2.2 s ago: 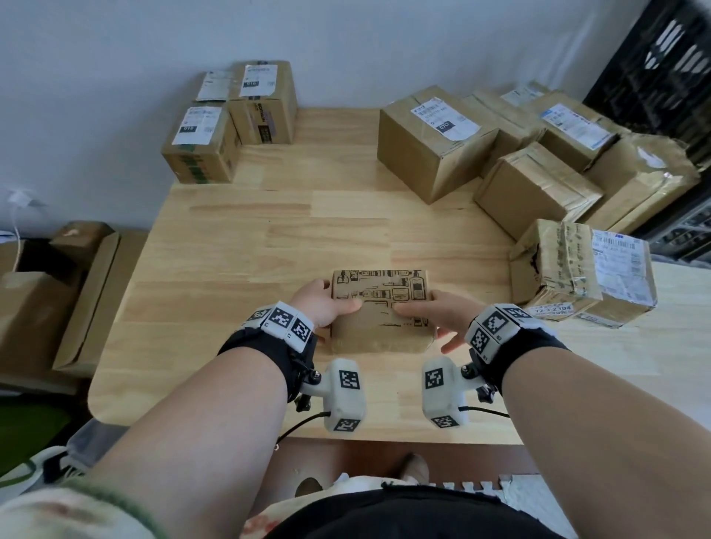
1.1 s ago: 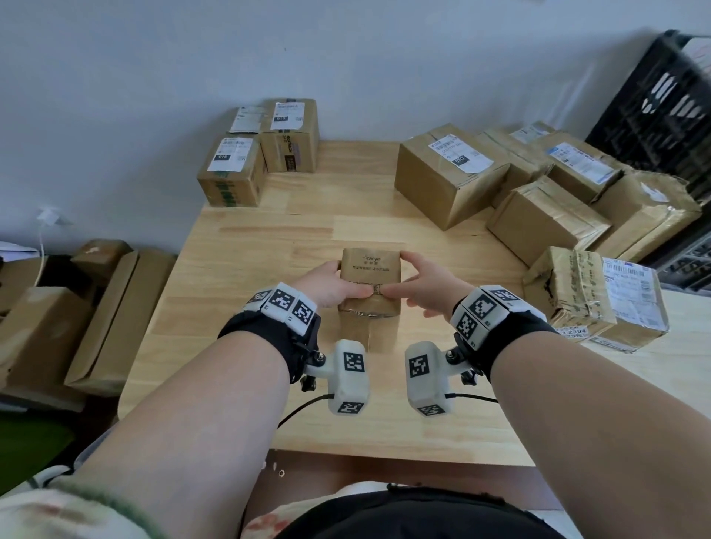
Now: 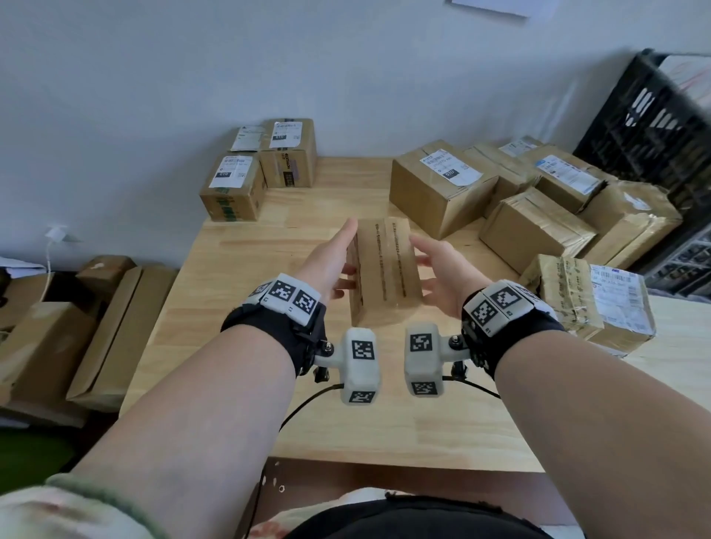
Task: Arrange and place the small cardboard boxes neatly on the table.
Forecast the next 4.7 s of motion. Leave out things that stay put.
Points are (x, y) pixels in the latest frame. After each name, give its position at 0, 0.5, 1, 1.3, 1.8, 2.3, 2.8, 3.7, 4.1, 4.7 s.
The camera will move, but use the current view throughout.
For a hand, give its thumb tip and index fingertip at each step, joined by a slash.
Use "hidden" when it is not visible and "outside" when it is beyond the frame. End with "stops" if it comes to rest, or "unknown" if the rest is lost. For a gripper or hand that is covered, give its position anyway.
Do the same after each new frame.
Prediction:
small printed cardboard box with 070 label: (386, 270) (394, 307) (398, 314) (396, 312) (373, 261) (350, 238) (320, 209) (334, 154) stops
left hand: (355, 218)/(366, 253) (391, 290)/(376, 302) (390, 314)/(379, 315) (395, 318)/(368, 282) (362, 245)/(356, 265) (338, 232)/(336, 241) (288, 193)/(292, 198) (291, 159)/(291, 146) (293, 161)/(291, 148) (339, 159)/(340, 165)
right hand: (406, 237)/(402, 249) (403, 291)/(414, 292) (405, 313)/(407, 297) (389, 303)/(401, 321) (398, 260)/(394, 250) (347, 255)/(366, 233) (300, 209)/(337, 197) (341, 170)/(346, 148) (336, 169)/(345, 145) (417, 168)/(414, 159)

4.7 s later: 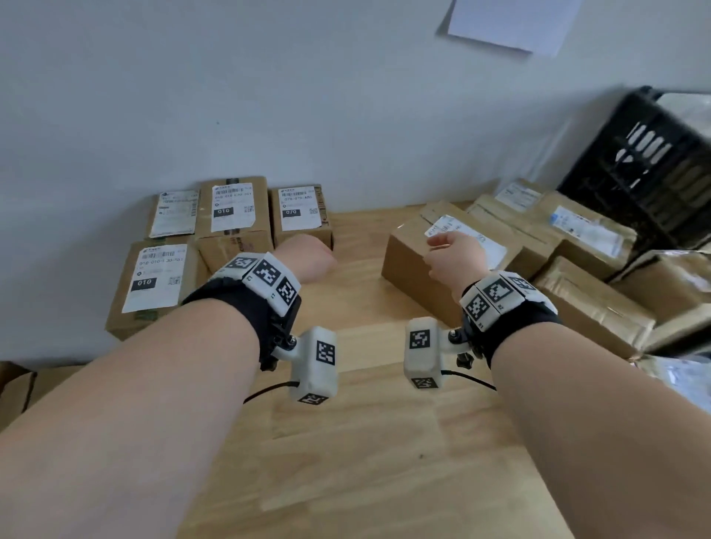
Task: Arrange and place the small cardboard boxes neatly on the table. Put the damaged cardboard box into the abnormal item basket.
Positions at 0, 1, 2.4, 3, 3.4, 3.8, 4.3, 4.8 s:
torn, crushed cardboard box with printed tape: hidden (615, 404) (508, 406) (513, 391) (507, 372) (502, 372) (506, 371) (502, 381)
left hand: (330, 260)/(330, 266) (617, 388)/(581, 379) (531, 445)/(526, 447) (510, 406)/(526, 421) (508, 422)/(514, 394) (536, 385)/(510, 382) (521, 387)/(529, 402) (540, 390)/(542, 412)
right hand: (434, 256)/(424, 242) (679, 402)/(666, 396) (571, 401)/(556, 419) (575, 391)/(544, 404) (571, 385)/(550, 350) (575, 384)/(548, 389) (575, 385)/(545, 396) (572, 394)/(546, 390)

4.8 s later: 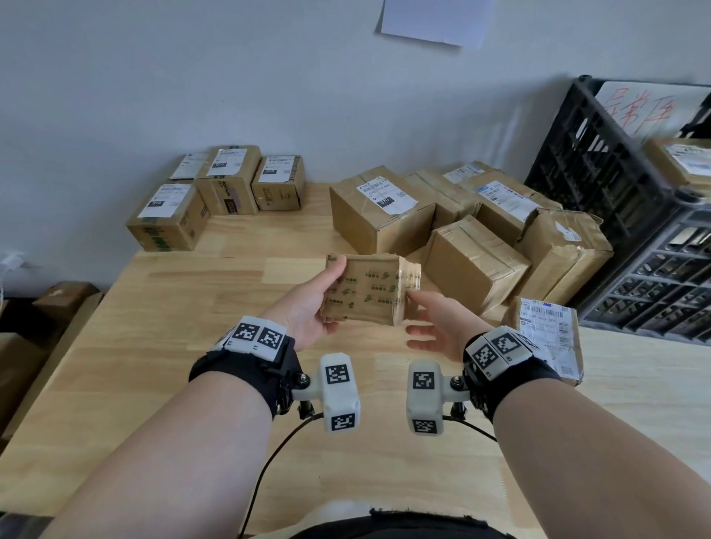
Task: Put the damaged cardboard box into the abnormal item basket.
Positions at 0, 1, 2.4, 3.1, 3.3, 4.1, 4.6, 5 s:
torn, crushed cardboard box with printed tape: (370, 289) (362, 299) (373, 338) (374, 324) (375, 336) (374, 350) (371, 335) (369, 338)
left hand: (347, 262)/(354, 284) (308, 280)/(321, 293) (357, 337)/(345, 337) (372, 302)/(352, 315) (360, 305)/(355, 321) (349, 341)/(342, 332) (358, 297)/(335, 305) (356, 321)/(335, 318)
right hand: (404, 292)/(402, 300) (405, 275)/(397, 291) (385, 334)/(403, 333) (386, 315)/(402, 308) (393, 303)/(410, 312) (397, 340)/(396, 340) (396, 300)/(412, 302) (385, 328)/(395, 324)

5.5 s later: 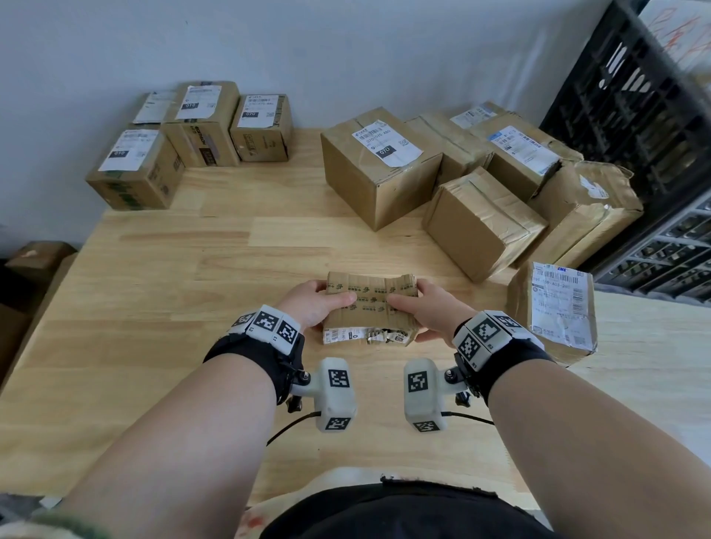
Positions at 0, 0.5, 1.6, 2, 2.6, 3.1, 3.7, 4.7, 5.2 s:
torn, crushed cardboard box with printed tape: (371, 308) (371, 308) (370, 334) (364, 318) (350, 311) (338, 316) (331, 313) (362, 273) (360, 281)
left hand: (358, 294)/(336, 287) (356, 292)/(334, 285) (341, 323)/(323, 295) (328, 317)/(329, 303) (347, 273)/(338, 293) (336, 300)/(336, 304) (329, 294)/(326, 293) (349, 253)/(347, 257) (352, 280)/(345, 278)
right hand: (384, 298)/(397, 291) (387, 294)/(399, 290) (406, 324)/(408, 307) (413, 300)/(401, 294) (363, 284)/(360, 292) (341, 300)/(343, 292) (335, 287)/(336, 290) (382, 263)/(388, 269) (372, 281)/(379, 280)

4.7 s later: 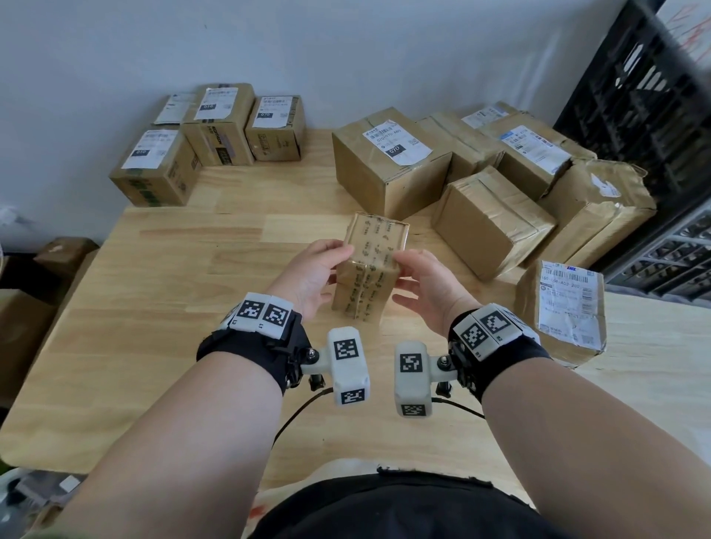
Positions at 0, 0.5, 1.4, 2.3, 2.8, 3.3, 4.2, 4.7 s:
torn, crushed cardboard box with printed tape: (369, 268) (367, 276) (344, 291) (357, 309) (482, 204) outside (709, 80) (663, 124)
left hand: (357, 247)/(354, 252) (359, 274)/(352, 272) (310, 290)/(315, 298) (318, 306)/(325, 297) (443, 174)/(448, 177) outside outside/(705, 23) outside/(675, 27)
right hand: (389, 258)/(394, 264) (378, 276)/(386, 276) (386, 288)/(391, 288) (377, 361)/(408, 288) (499, 249)/(543, 182) outside outside/(705, 101) (669, 126)/(675, 137)

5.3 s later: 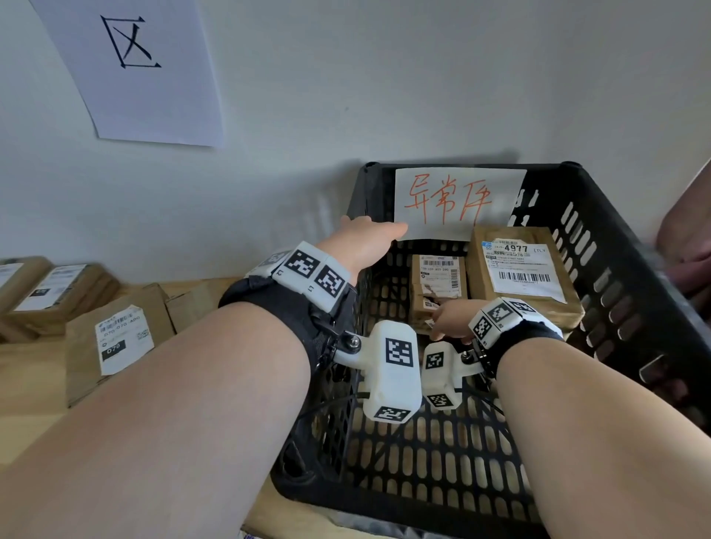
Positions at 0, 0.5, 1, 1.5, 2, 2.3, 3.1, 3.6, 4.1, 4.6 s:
left hand: (398, 226)/(364, 220) (387, 217)/(372, 220) (306, 241)/(318, 259) (121, 409)/(129, 419) outside outside outside outside outside outside
right hand: (431, 335)/(439, 324) (422, 307)/(423, 303) (394, 266)/(395, 258) (166, 382)/(163, 375) outside outside outside outside outside outside

